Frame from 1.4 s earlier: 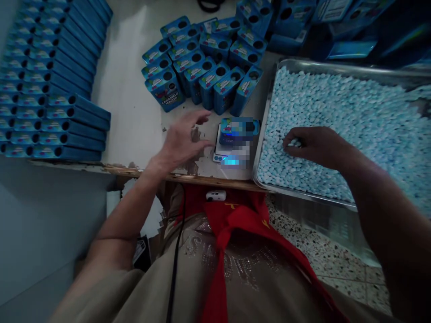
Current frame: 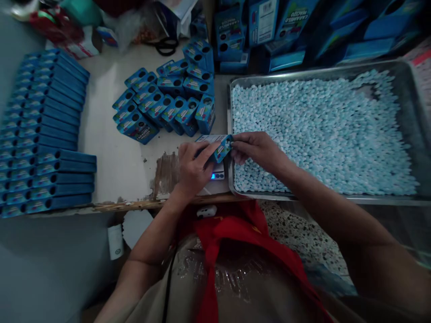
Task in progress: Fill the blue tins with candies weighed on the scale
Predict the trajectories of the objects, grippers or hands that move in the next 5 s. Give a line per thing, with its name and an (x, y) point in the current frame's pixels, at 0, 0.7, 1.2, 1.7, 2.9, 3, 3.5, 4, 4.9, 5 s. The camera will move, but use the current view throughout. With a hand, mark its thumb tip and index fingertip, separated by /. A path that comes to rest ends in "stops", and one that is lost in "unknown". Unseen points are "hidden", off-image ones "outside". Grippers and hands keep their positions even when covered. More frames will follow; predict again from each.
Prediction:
blue candy tin: (215, 148) (77, 127) (77, 145) (78, 152) (66, 149) stops
blue candy tin: (138, 127) (138, 127) (144, 135) (199, 153) (212, 151) (212, 151) (219, 154) (240, 121) (207, 153) (208, 154)
left hand: (208, 156)/(219, 143) (95, 129)/(58, 108) (82, 143)/(65, 135) (86, 141)/(77, 144) (181, 161)/(172, 146) (192, 162)/(179, 143) (218, 158)/(214, 146) (238, 129)/(249, 127) (212, 161)/(198, 147) (209, 162)/(192, 145)
right hand: (224, 147)/(229, 150) (233, 141)/(237, 139) (149, 130)/(151, 138) (201, 151)/(206, 156) (262, 144)/(258, 141) (260, 143)/(256, 142) (244, 144)/(244, 145) (256, 104)/(253, 127) (245, 134)/(246, 131) (247, 139)/(248, 135)

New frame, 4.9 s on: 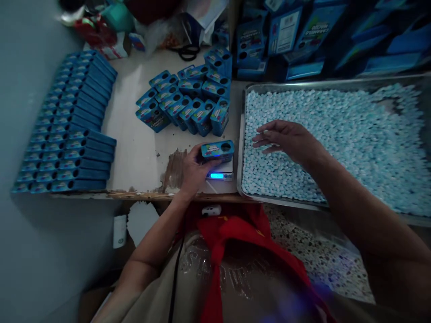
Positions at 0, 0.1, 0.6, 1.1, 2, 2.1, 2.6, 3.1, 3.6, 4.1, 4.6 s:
blue candy tin: (218, 152) (219, 152) (221, 152) (221, 152) (221, 152) (221, 152) (221, 152) (221, 152) (221, 152) (221, 152) (227, 151)
pale blue candy: hidden hidden hidden hidden hidden hidden hidden (268, 155) (234, 136) (234, 131) hidden
left hand: (222, 160)/(209, 145) (219, 161)/(204, 142) (178, 158)/(168, 153) (175, 165)/(166, 161) (207, 161)/(194, 148) (209, 159)/(198, 147) (196, 160)/(185, 149) (198, 164)/(191, 153) (194, 165)/(188, 154) (194, 163)/(186, 154) (228, 162)/(233, 149)
right hand: (258, 135)/(258, 133) (259, 140)/(260, 138) (269, 148)/(273, 141) (245, 139)/(240, 135) (240, 146)/(235, 141) (237, 143)/(229, 142) (256, 154)/(254, 153) (270, 159)/(264, 159) (227, 143)/(231, 139) (231, 137)/(233, 135) (236, 116)/(227, 111)

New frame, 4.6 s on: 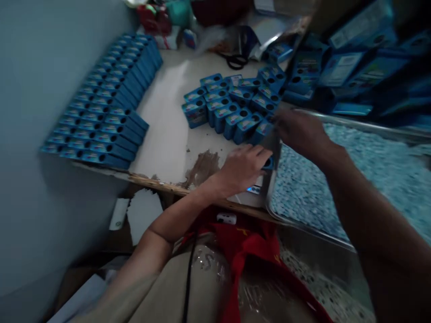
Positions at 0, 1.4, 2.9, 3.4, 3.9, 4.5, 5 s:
blue candy tin: (263, 161) (147, 117) (136, 106) stops
pinch of pale blue candies: hidden hidden (285, 156) (274, 156) hidden hidden hidden
left hand: (258, 172)/(269, 161) (172, 124)/(164, 114) (200, 147)/(195, 134) (201, 146)/(195, 134) (202, 146)/(194, 134) (204, 148)/(195, 135) (215, 159)/(206, 142)
right hand: (277, 130)/(268, 124) (292, 179)/(295, 164) (275, 159)/(267, 162) (274, 159)/(261, 161) (278, 150)/(266, 155) (275, 148)/(261, 154) (286, 162)/(281, 159)

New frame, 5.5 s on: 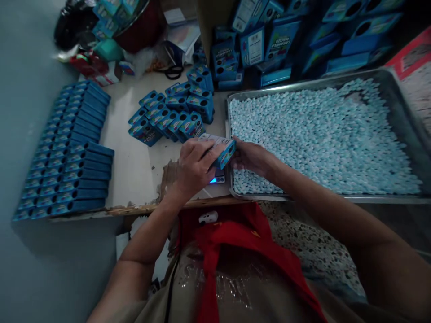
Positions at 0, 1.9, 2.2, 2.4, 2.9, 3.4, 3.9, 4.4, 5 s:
blue candy tin: (218, 150) hidden (93, 148) (91, 142) stops
blue candy tin: (191, 127) (191, 127) (191, 127) (191, 134) (202, 163) stops
pinch of pale blue candies: hidden hidden hidden hidden hidden hidden (264, 146) (273, 148) hidden
right hand: (222, 134)/(229, 155) (207, 134)/(204, 138) (205, 133)/(198, 130) (203, 133)/(201, 134) (212, 163)/(212, 167) (254, 171)/(248, 153) (257, 154)/(259, 152) (268, 149)/(270, 147) (231, 156)/(238, 151)

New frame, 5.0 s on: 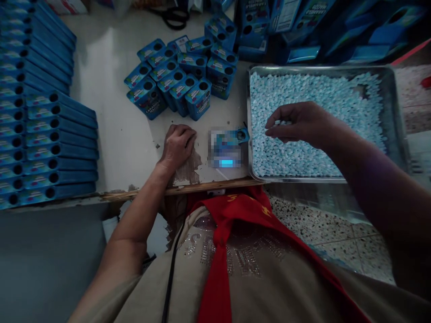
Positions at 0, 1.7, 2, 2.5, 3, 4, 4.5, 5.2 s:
blue candy tin: (230, 140) (269, 102) (253, 107) (220, 140) (228, 139) (228, 139) (228, 139) (271, 107)
left hand: (192, 136)/(196, 136) (251, 106)/(263, 109) (238, 110)/(240, 100) (221, 149)/(207, 135) (184, 132)/(179, 132) (189, 135)/(186, 136) (219, 150)/(207, 134) (254, 115)/(263, 114)

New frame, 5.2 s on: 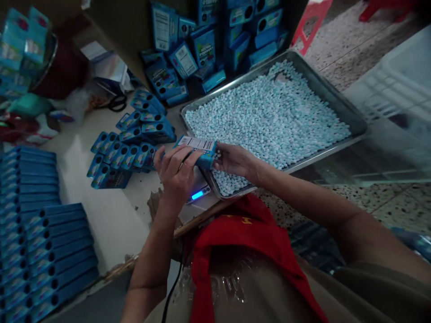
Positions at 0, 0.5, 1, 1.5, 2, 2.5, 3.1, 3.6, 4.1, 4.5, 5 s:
blue candy tin: (197, 152) (178, 175) (187, 183) (187, 183) (187, 183) (187, 183) (187, 183) (187, 183) (193, 179) (28, 197) (68, 205)
blue candy tin: (144, 157) (144, 157) (144, 157) (144, 157) (144, 157) (144, 157) (144, 157) (144, 157) (144, 157) (144, 157) (164, 164)
left hand: (193, 159)/(201, 153) (181, 181)/(169, 176) (163, 189)/(155, 184) (168, 185)/(165, 186) (173, 189)/(168, 186) (189, 188)/(176, 180) (186, 194)/(173, 182) (197, 190)/(175, 177) (201, 186)/(193, 174) (48, 200)/(11, 193) (66, 199)/(65, 198)
right hand: (205, 137)/(213, 150) (209, 152)/(209, 150) (202, 161)/(205, 154) (189, 169)/(193, 167) (191, 171)/(197, 171) (182, 181)/(188, 178) (202, 156)/(202, 154) (221, 149)/(223, 146) (218, 145)/(220, 149) (182, 164)/(181, 162) (173, 161)/(173, 162)

